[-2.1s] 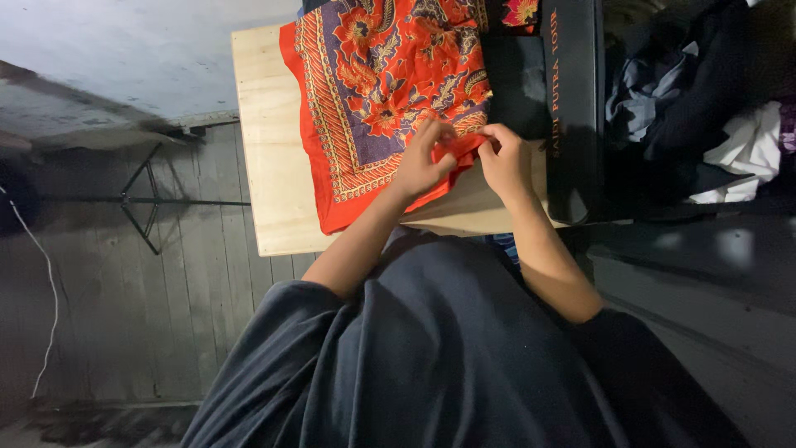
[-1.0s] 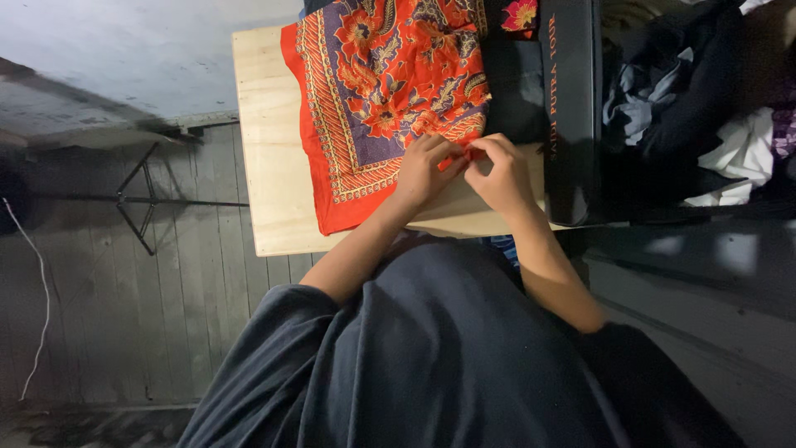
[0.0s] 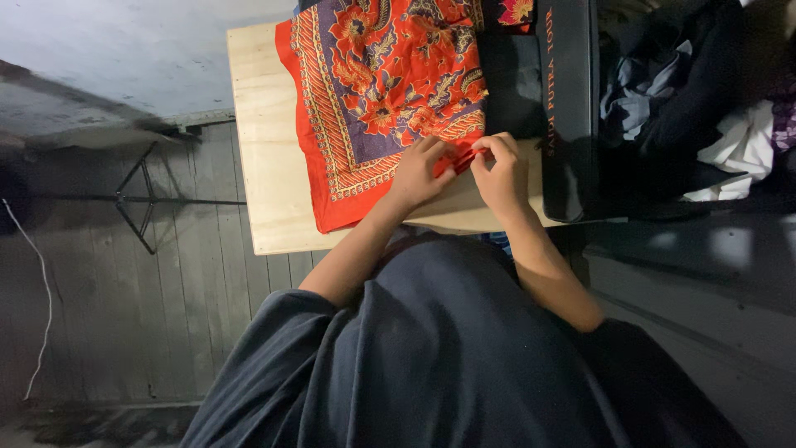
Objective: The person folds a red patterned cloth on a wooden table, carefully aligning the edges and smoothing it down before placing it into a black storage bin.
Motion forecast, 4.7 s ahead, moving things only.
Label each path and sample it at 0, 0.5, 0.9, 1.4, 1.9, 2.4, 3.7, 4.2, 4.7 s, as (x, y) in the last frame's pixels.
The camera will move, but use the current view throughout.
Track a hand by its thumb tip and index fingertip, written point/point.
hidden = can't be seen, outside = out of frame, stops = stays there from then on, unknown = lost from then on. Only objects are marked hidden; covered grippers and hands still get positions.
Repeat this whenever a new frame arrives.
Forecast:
red floral patterned cloth: (383, 95) (384, 94) (386, 92) (387, 87) (383, 101) (377, 113) (383, 126) (381, 121) (378, 119)
left hand: (451, 169)/(451, 151) (460, 158)/(458, 135) (459, 155)/(458, 133) (461, 155)/(459, 146) (389, 175)/(391, 160) (292, 214)/(291, 199) (322, 226)/(311, 230) (321, 225)/(309, 225) (306, 215)/(293, 201)
right hand: (479, 153)/(477, 146) (474, 157)/(473, 148) (468, 157)/(477, 148) (471, 161)/(481, 142) (486, 158)/(493, 160) (472, 175)/(480, 177) (481, 186)/(488, 186) (485, 189)/(472, 171) (486, 185)/(476, 176)

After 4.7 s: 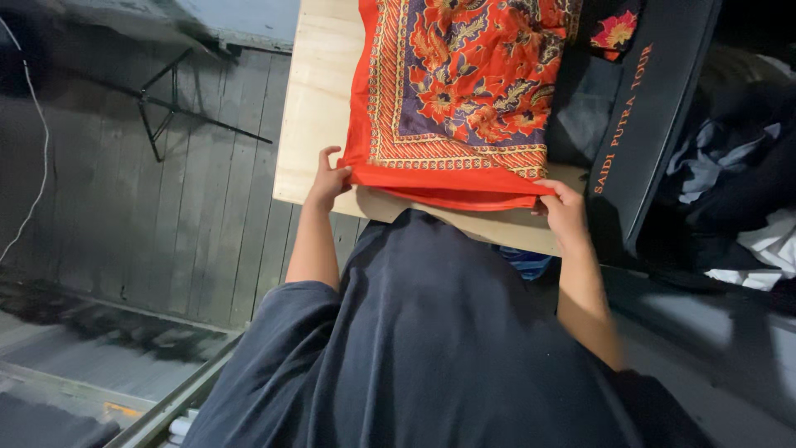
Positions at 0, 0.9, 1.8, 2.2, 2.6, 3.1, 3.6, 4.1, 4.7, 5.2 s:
red floral patterned cloth: (455, 95) (463, 55) (374, 92) (357, 106) (394, 85) (459, 109) (444, 84) (457, 140) (492, 72) outside
left hand: (349, 170)/(339, 151) (295, 73)/(278, 51) outside outside outside (236, 86)/(223, 57) outside (287, 68)/(291, 66) outside unknown
right hand: (542, 194)/(535, 182) (640, 103)/(644, 81) (671, 85)/(688, 79) (631, 126)/(614, 115) (631, 117)/(661, 103) (749, 64)/(786, 67) (684, 50)/(699, 33) (669, 115)/(658, 101) outside outside

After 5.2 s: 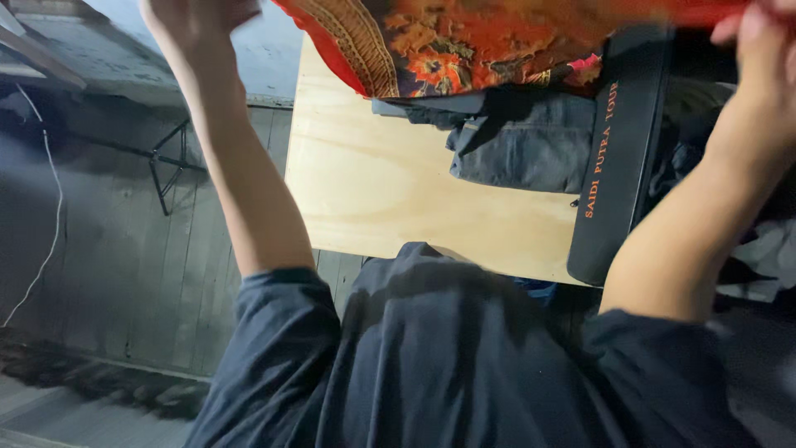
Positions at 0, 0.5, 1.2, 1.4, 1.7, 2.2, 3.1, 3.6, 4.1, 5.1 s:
red floral patterned cloth: (460, 42) (463, 191) (481, 103) (578, 50) (476, 105) (461, 144) (455, 150) (458, 148) (452, 144) (450, 145)
right hand: (730, 50)/(738, 55) (639, 237)/(642, 237) (678, 48)/(690, 41) (691, 66)/(698, 62) (586, 202)/(590, 197) (535, 256)/(537, 254) (539, 211)/(541, 210) (542, 74)/(555, 47) (538, 59)/(549, 54) (545, 65)/(551, 56)

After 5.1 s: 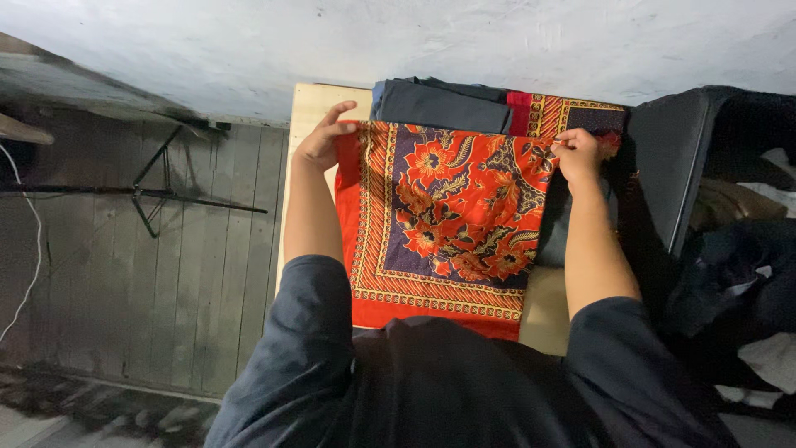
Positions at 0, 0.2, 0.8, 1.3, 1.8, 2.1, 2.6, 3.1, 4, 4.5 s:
red floral patterned cloth: (440, 224) (438, 227) (445, 226) (446, 227) (445, 227) (445, 227) (445, 229) (441, 224) (436, 244) (438, 277)
left hand: (352, 130)/(352, 109) (362, 135)/(369, 125) (358, 143)/(359, 141) (374, 134)/(355, 113) (353, 121)/(340, 114) (325, 115)/(318, 115) (342, 134)/(340, 121) (354, 133)/(358, 131) (334, 157)/(329, 139) (320, 225)/(322, 221)
right hand: (550, 144)/(557, 134) (549, 146)/(555, 137) (550, 144)/(555, 136) (548, 146)/(554, 139) (547, 144)/(551, 135) (545, 144)/(551, 136) (550, 147)/(554, 138) (542, 150)/(547, 149) (564, 170)/(569, 165) (578, 227)/(574, 219)

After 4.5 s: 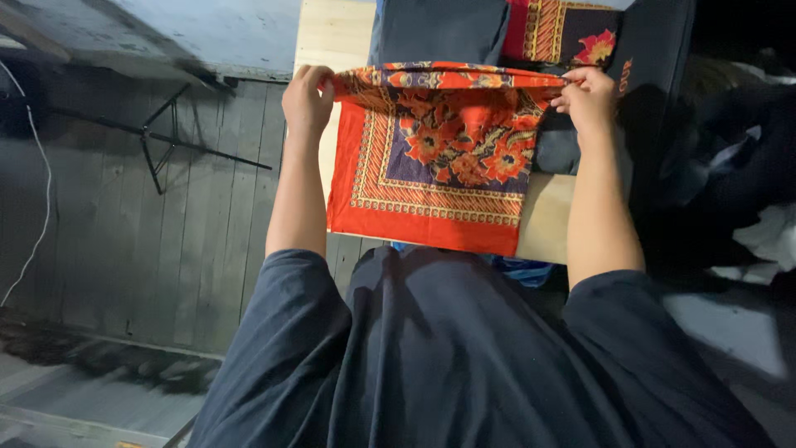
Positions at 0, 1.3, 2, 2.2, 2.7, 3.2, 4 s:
red floral patterned cloth: (438, 152) (442, 185) (439, 189) (438, 191) (446, 156) (436, 139) (413, 187)
left hand: (328, 81)/(329, 77) (349, 211)/(340, 202) (358, 206)/(350, 201) (358, 207)/(355, 205) (315, 129)/(332, 119) (327, 160)/(328, 163) (318, 209)/(310, 210)
right hand: (567, 84)/(563, 77) (518, 234)/(526, 240) (511, 226)/(521, 231) (508, 230)/(509, 227) (571, 167)/(572, 154) (521, 184)/(525, 183) (483, 241)/(488, 240)

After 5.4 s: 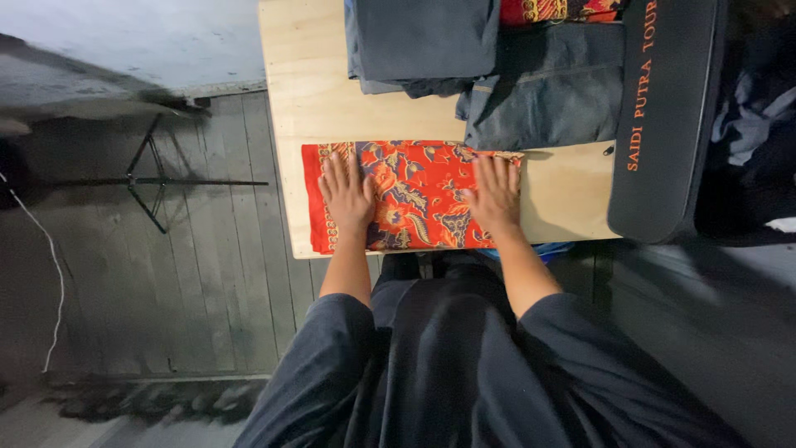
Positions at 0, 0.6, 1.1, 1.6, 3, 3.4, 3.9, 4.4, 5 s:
red floral patterned cloth: (414, 197) (414, 199) (411, 197) (413, 196) (415, 191) (394, 212) (369, 204) stops
left hand: (367, 175)/(349, 152) (427, 185)/(424, 157) (340, 215)/(329, 190) (356, 172)/(346, 155) (518, 121)/(514, 115) (448, 130)/(438, 118) (339, 142)/(334, 130) (329, 178)/(317, 162) (339, 235)/(327, 226)
right hand: (466, 189)/(478, 156) (431, 187)/(435, 157) (490, 211)/(516, 185) (510, 202)/(533, 191) (494, 232)/(498, 211) (420, 251)/(426, 240) (338, 252)/(340, 247) (338, 250)/(338, 239) (402, 228)/(415, 220)

